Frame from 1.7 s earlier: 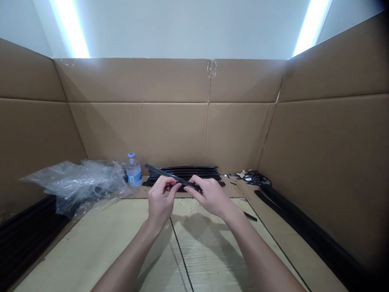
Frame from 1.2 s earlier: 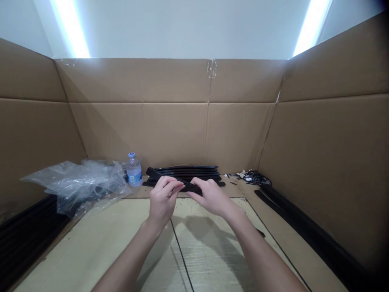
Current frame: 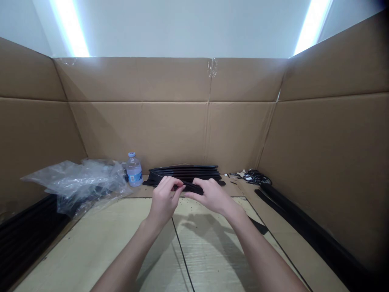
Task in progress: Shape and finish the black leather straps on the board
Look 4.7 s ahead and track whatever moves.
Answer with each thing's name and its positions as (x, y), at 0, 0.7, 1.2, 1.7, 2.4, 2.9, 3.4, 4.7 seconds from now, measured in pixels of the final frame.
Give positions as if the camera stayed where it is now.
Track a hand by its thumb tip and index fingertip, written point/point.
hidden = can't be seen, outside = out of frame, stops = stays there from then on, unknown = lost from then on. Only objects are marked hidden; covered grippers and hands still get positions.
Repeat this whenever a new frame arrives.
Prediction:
black leather strap: (201, 191) (201, 190) (202, 191) (203, 191) (202, 188) (199, 192) (206, 202) (203, 207)
thin black cord: (179, 242) (180, 241) (172, 240) (161, 239) (190, 241) (179, 245) (175, 247) (170, 249)
left hand: (183, 186)/(183, 188) (182, 187)/(183, 189) (176, 184)/(177, 186) (163, 177)/(163, 177) (187, 187)/(188, 192) (178, 194)/(183, 199) (176, 194)/(179, 199) (172, 194)/(175, 199)
right hand: (187, 194)/(191, 190) (190, 188)/(194, 192) (194, 188)/(199, 192) (193, 189)/(197, 194) (192, 185)/(198, 189) (190, 187)/(197, 191) (186, 195)/(195, 198) (179, 204)/(184, 201)

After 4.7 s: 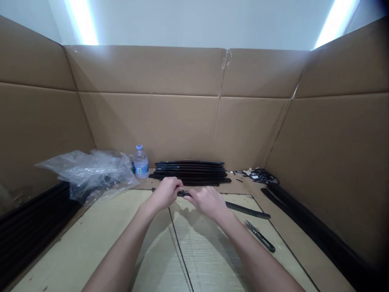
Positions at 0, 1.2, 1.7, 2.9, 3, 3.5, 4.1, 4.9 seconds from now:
black leather strap: (210, 201) (212, 183) (207, 186) (215, 192) (215, 193) (220, 201) (217, 199) (208, 191)
thin black cord: (177, 239) (168, 235) (217, 235) (196, 242) (198, 244) (198, 246) (195, 244) (179, 238)
left hand: (179, 187)/(182, 193) (179, 185)/(178, 187) (196, 188)/(197, 176) (187, 185)/(190, 191) (188, 185)/(190, 192) (186, 187)/(193, 188) (185, 183)/(189, 186) (171, 173)/(170, 171)
right hand: (186, 197)/(191, 195) (204, 181)/(199, 177) (200, 184)/(195, 183) (198, 184)/(198, 185) (198, 185)/(198, 187) (195, 192)/(196, 193) (194, 195)/(193, 189) (199, 189)/(195, 189)

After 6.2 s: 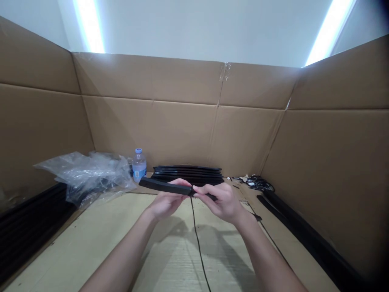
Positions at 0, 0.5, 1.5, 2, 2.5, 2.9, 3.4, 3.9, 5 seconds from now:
black leather strap: (201, 193) (189, 197) (196, 195) (205, 187) (205, 207) (210, 200) (210, 197) (212, 200) (215, 201)
thin black cord: (198, 242) (187, 243) (191, 241) (196, 240) (185, 240) (186, 238) (188, 241) (190, 238) (191, 237)
left hand: (188, 195)/(190, 187) (185, 193)/(189, 189) (187, 191)/(188, 189) (196, 190)/(195, 179) (194, 186)/(184, 184) (196, 185)/(188, 182) (197, 185)/(191, 181) (198, 192)/(189, 185) (199, 185)/(192, 185)
right hand: (199, 196)/(194, 193) (196, 200)/(191, 197) (196, 201)/(193, 189) (199, 189)/(198, 184) (201, 188)/(200, 180) (196, 193)/(200, 174) (197, 191)/(201, 176) (202, 198)/(203, 179) (204, 189)/(199, 194)

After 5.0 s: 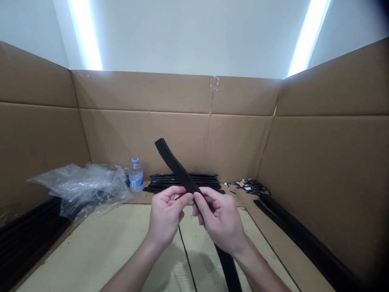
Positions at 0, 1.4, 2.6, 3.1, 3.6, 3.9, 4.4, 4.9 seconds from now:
black leather strap: (207, 209) (191, 210) (176, 223) (178, 224) (191, 210) (198, 206) (196, 200) (192, 205)
thin black cord: (184, 247) (178, 248) (175, 249) (177, 250) (178, 250) (179, 249) stops
left hand: (191, 194)/(185, 194) (193, 199)/(182, 199) (182, 195)/(180, 198) (182, 195)/(180, 199) (182, 194)/(178, 197) (184, 197)/(181, 195) (186, 193)/(183, 196) (182, 191)/(174, 192)
right hand: (195, 198)/(192, 203) (182, 216)/(186, 204) (177, 217)/(183, 219) (173, 215)/(176, 218) (187, 195)/(193, 202) (192, 189)/(198, 196) (190, 192)/(194, 199) (184, 198)/(185, 191)

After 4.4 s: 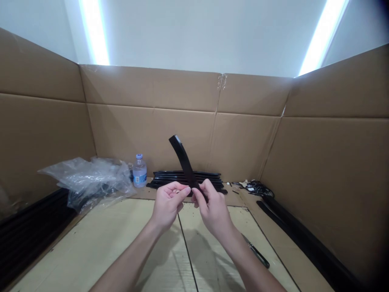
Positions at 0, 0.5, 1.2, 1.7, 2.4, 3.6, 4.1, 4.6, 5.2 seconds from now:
black leather strap: (201, 197) (197, 202) (201, 210) (202, 210) (201, 205) (198, 224) (202, 262) (200, 274) (198, 270)
thin black cord: (185, 243) (184, 242) (186, 244) (186, 244) (188, 244) (181, 249) outside outside outside
left hand: (191, 190)/(188, 193) (188, 187)/(179, 189) (190, 190)/(183, 196) (189, 189)/(181, 196) (194, 189)/(188, 192) (187, 195)/(179, 201) (192, 241)/(189, 253) (192, 255)/(191, 264) (177, 236)/(182, 260)
right hand: (195, 190)/(198, 197) (189, 195)/(190, 188) (199, 185)/(200, 197) (199, 185)/(200, 198) (196, 192)/(200, 193) (193, 205)/(197, 206) (198, 245)/(200, 251) (195, 269)/(199, 270) (198, 262)/(195, 261)

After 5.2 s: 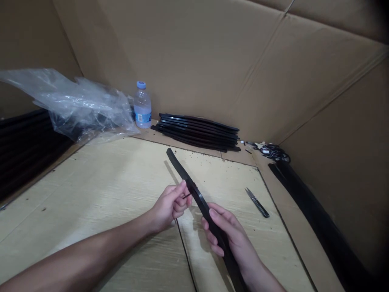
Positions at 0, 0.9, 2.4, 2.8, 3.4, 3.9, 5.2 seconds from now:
black leather strap: (208, 216) (207, 219) (204, 222) (204, 216) (210, 219) (213, 225) (213, 222)
thin black cord: (184, 246) (183, 246) (186, 254) (184, 252) (185, 259) (186, 264) (190, 262)
left hand: (187, 183)/(189, 203) (197, 194)/(187, 205) (200, 206)/(194, 214) (201, 202)/(194, 209) (205, 206)/(209, 215) (208, 213)/(209, 216) (204, 209)/(195, 215)
right hand: (210, 211)/(203, 206) (209, 210)/(209, 218) (200, 233)/(210, 232) (208, 219)/(206, 211) (206, 224)/(213, 222) (215, 204)/(211, 218) (215, 207)/(215, 221)

